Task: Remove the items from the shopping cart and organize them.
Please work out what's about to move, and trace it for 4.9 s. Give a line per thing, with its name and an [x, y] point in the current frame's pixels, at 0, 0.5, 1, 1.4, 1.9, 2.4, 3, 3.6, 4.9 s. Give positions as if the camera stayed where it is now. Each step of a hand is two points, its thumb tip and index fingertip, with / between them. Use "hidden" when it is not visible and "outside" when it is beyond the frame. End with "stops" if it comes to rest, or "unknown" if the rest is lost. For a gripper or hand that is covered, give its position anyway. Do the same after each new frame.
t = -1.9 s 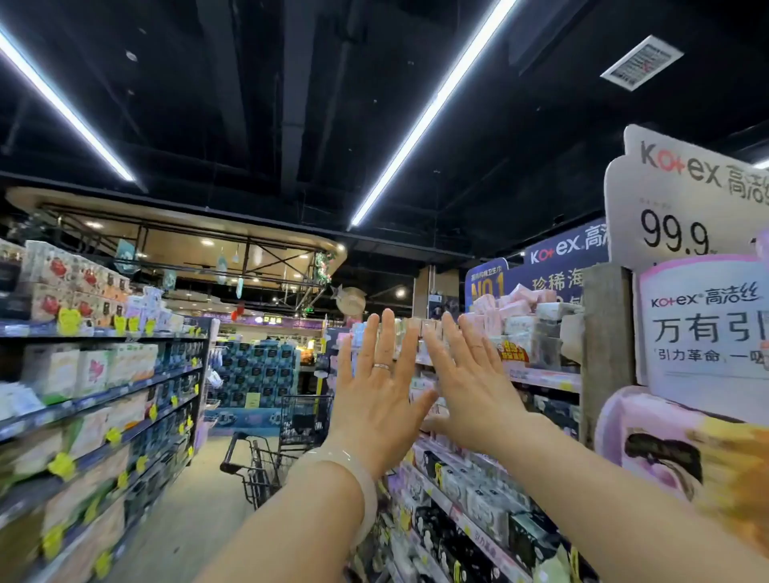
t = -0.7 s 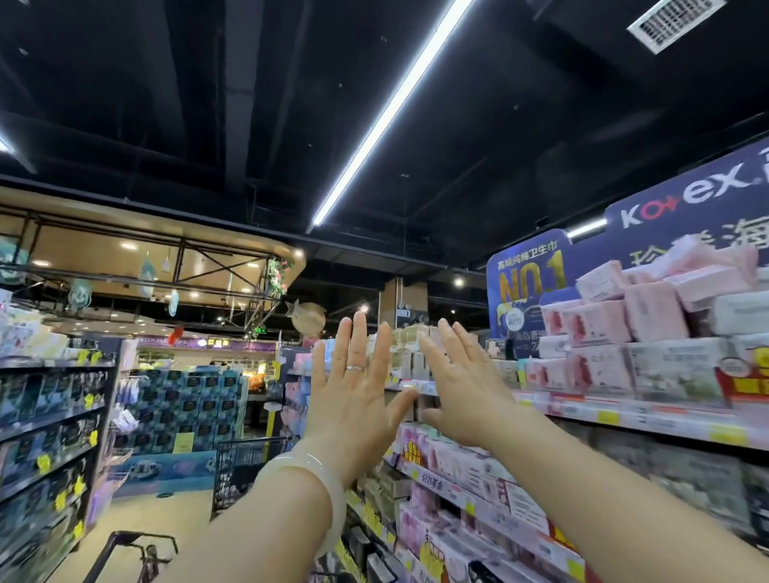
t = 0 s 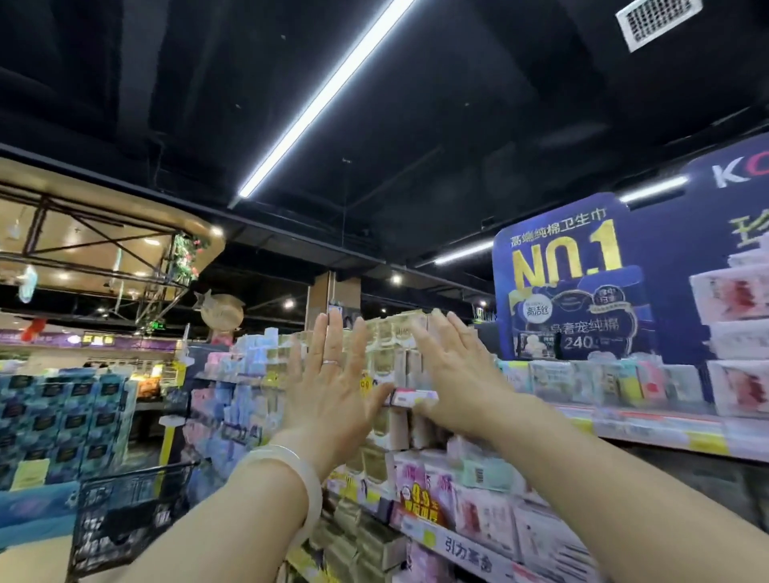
bunch of black, white and teal pad packs: hidden hidden [479, 374] [479, 374] [473, 374] [483, 372] [332, 402] outside hidden
left hand: [392, 368]/[359, 311] [408, 384]/[388, 342] [436, 371]/[420, 338] [458, 362]/[454, 333] [460, 380]/[462, 361] [479, 383]/[484, 348] [335, 407]/[334, 391] outside [598, 375]/[596, 334]
right hand: [410, 389]/[407, 308] [425, 379]/[425, 321] [461, 364]/[461, 315] [472, 373]/[482, 330] [472, 388]/[483, 364] [485, 388]/[501, 356] [338, 411]/[350, 392] outside [609, 388]/[614, 336]

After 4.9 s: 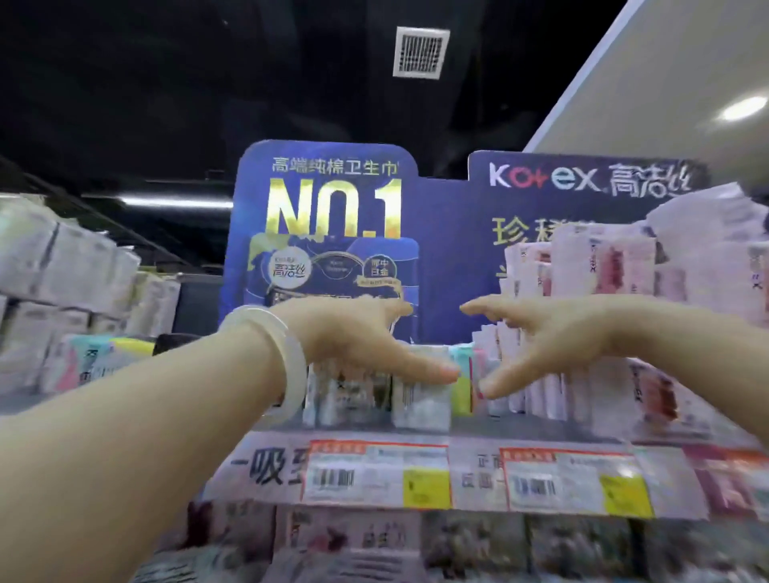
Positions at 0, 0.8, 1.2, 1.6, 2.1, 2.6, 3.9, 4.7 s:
bunch of white and teal pad packs: [402, 387] [381, 379] [371, 359] outside hidden hidden hidden hidden
bunch of black and white pad packs: hidden hidden hidden [271, 376] [271, 376] [271, 376] [271, 376] [251, 377]
left hand: [456, 373]/[419, 302] [414, 407]/[405, 370] [402, 377]/[398, 328] outside/[75, 235] unknown
right hand: [474, 398]/[449, 308] [406, 417]/[385, 369] [403, 395]/[390, 342] outside/[20, 233] unknown

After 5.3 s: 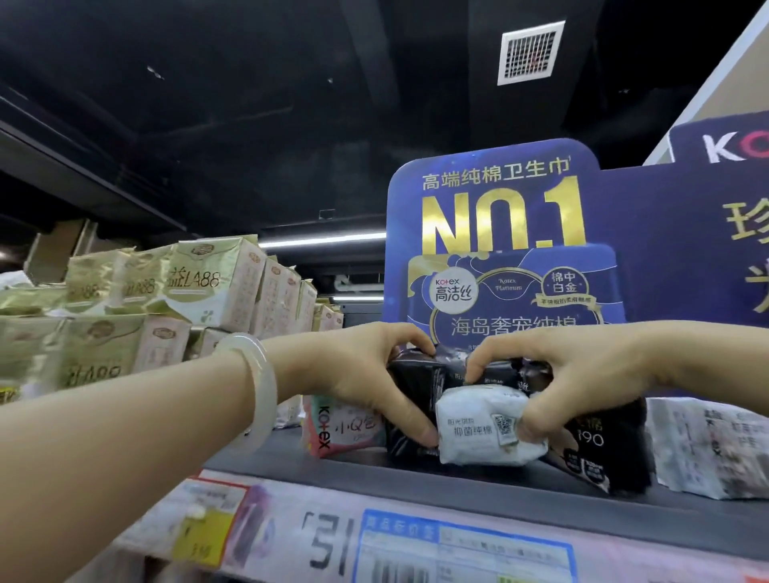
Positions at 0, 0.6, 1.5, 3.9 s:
bunch of black and white pad packs: [493, 418] [468, 431] hidden hidden
pair of pink and teal Kotex packs: [342, 427] hidden hidden [385, 422]
left hand: [432, 438]/[440, 356] [414, 460]/[424, 375] unknown
right hand: [522, 438]/[468, 392] [474, 483]/[449, 447] unknown

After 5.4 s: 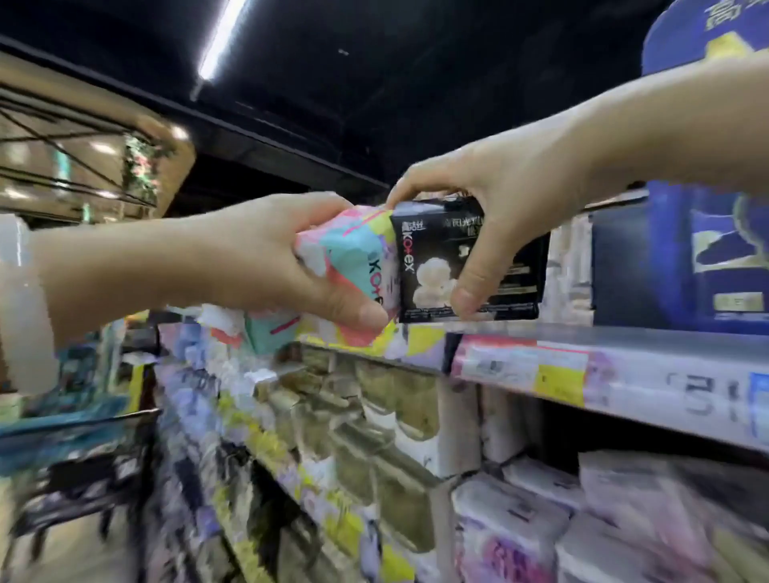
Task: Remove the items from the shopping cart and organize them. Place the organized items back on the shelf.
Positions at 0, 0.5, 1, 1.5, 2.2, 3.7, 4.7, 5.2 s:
pair of pink and teal Kotex packs: [330, 274] outside hidden hidden hidden hidden hidden hidden
left hand: [374, 328]/[387, 248] outside outside/[222, 573] outside outside outside outside outside

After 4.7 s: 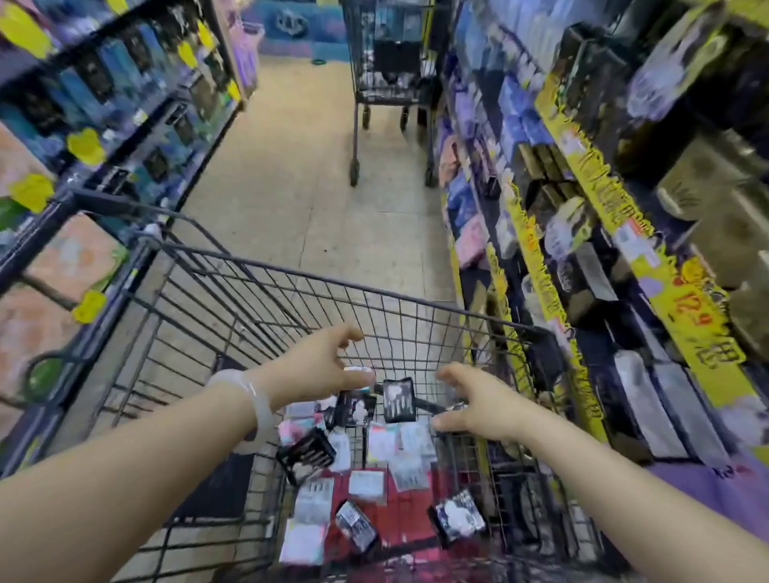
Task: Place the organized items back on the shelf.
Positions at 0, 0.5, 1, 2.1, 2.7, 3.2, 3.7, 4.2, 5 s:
pink, teal and yellow Kotex pack: hidden hidden hidden [346, 412] [350, 416] [364, 421] [365, 436] [371, 438] [367, 432]
pink, teal and yellow Kotex pack: hidden [341, 363] [352, 375] [382, 389] [386, 391] [390, 398] [391, 411] [390, 397] [372, 413]
left hand: [378, 378]/[365, 331] [319, 389]/[307, 363] [315, 402]/[300, 369] [339, 417]/[342, 410] [347, 414]/[350, 402] [372, 429]/[356, 412] [360, 419]/[342, 425] [367, 442]/[366, 432] [375, 418]/[373, 425]
right hand: [423, 418]/[429, 367] [352, 396]/[360, 361] [341, 387]/[360, 363] [390, 378]/[383, 386] [380, 402]/[383, 389] [384, 404]/[393, 399] [386, 415]/[398, 409] [386, 397]/[396, 395] [363, 425]/[358, 411]

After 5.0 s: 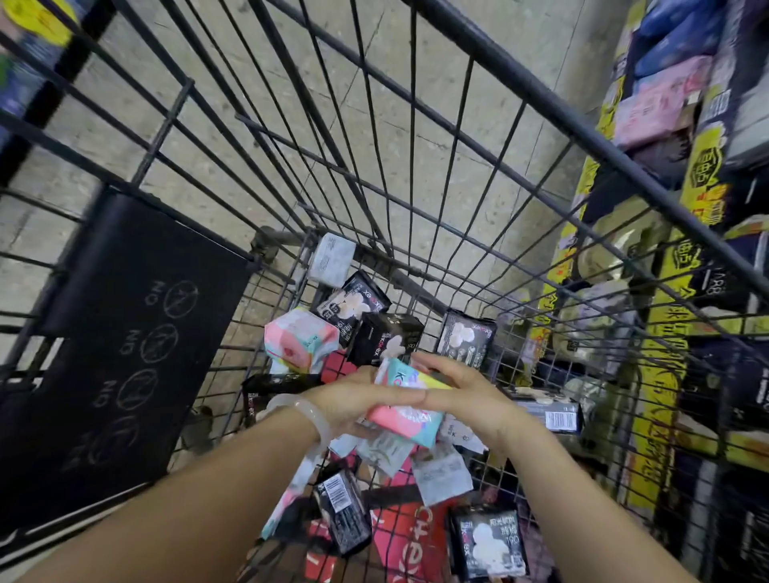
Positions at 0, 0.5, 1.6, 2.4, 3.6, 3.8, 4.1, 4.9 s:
pink, teal and yellow Kotex pack: [406, 406] [387, 432] [411, 390] [389, 393] [413, 374] [402, 382] [396, 380] [589, 441]
pink, teal and yellow Kotex pack: [427, 381] [424, 394] [432, 303] [409, 294] [370, 384] [361, 373] [376, 411] [549, 344]
left hand: [432, 399]/[417, 388] [391, 453]/[382, 402] [426, 405]/[397, 369] [402, 405]/[372, 374] [373, 334]/[381, 360] [403, 359]/[372, 335] [393, 355]/[358, 349] [622, 458]/[528, 314]
right hand: [406, 400]/[401, 357] [448, 384]/[444, 370] [467, 390]/[445, 362] [397, 309]/[429, 274] [410, 372]/[405, 354] [397, 390]/[383, 362] [387, 394]/[371, 386] [612, 543]/[515, 393]

